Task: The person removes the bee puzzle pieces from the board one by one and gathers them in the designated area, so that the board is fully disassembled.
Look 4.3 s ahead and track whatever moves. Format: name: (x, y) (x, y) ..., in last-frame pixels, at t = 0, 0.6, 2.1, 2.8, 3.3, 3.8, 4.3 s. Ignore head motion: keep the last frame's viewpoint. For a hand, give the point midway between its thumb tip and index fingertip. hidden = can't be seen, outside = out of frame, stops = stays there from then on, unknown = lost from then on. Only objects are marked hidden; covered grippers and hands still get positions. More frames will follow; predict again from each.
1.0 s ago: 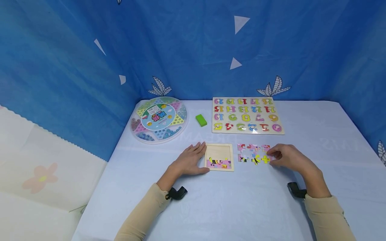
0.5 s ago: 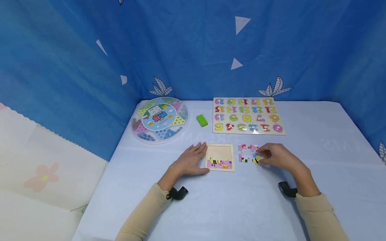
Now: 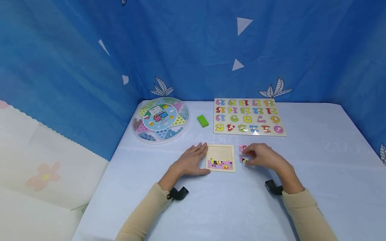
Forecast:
right hand: (245, 161) (227, 163) (213, 164) stops

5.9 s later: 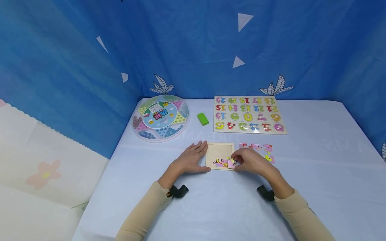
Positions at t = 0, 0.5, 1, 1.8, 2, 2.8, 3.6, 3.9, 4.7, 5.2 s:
pink corner puzzle piece with yellow and black bee part: (232, 163) (238, 166) (242, 167) (244, 169) (244, 169) (245, 169) (245, 169) (244, 169) hidden hidden
right hand: (233, 166) (240, 168) (245, 170) (247, 172) (247, 172) (246, 172) (246, 172) (245, 171) (229, 165) (220, 166)

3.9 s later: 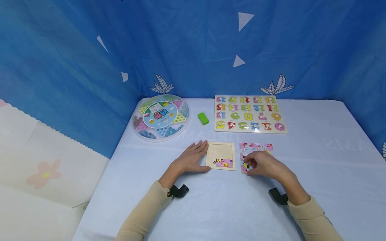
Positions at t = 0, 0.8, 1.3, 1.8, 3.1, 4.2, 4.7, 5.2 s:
right hand: (246, 171) (229, 165) (221, 165) (219, 165) (219, 165) (220, 165) (222, 165) (227, 167)

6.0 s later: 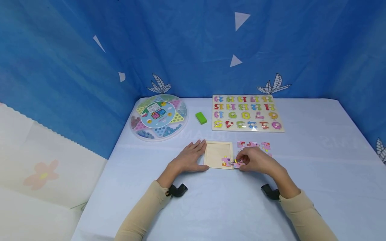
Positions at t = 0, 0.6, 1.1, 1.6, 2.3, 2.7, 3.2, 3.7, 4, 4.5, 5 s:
pink edge puzzle piece with bee stripes: (238, 164) (246, 165) (253, 166) (256, 166) (257, 167) (256, 167) (256, 167) (255, 167) (254, 166) hidden hidden
right hand: (239, 167) (246, 169) (252, 169) (256, 170) (258, 172) (258, 171) (258, 172) (258, 171) (255, 168) (245, 167) (230, 164)

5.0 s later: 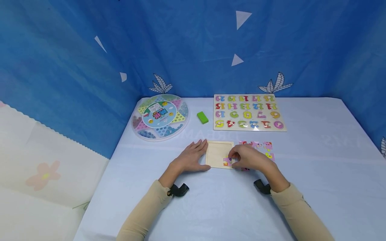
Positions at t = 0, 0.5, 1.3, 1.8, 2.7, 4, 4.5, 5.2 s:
pink corner puzzle piece with orange mark: (227, 162) (227, 161) (227, 161) (227, 162) (231, 161) (256, 164) (263, 165) (271, 168)
right hand: (231, 164) (228, 164) (228, 164) (227, 165) (232, 163) (257, 167) (264, 171) (273, 172)

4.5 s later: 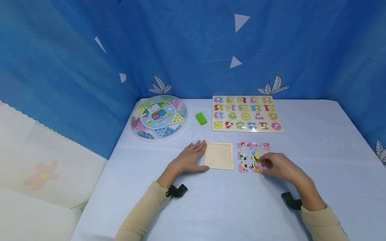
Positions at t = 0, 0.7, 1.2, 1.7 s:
pink corner puzzle piece with orange mark: (261, 166) (269, 168) stops
right hand: (262, 171) (270, 172) stops

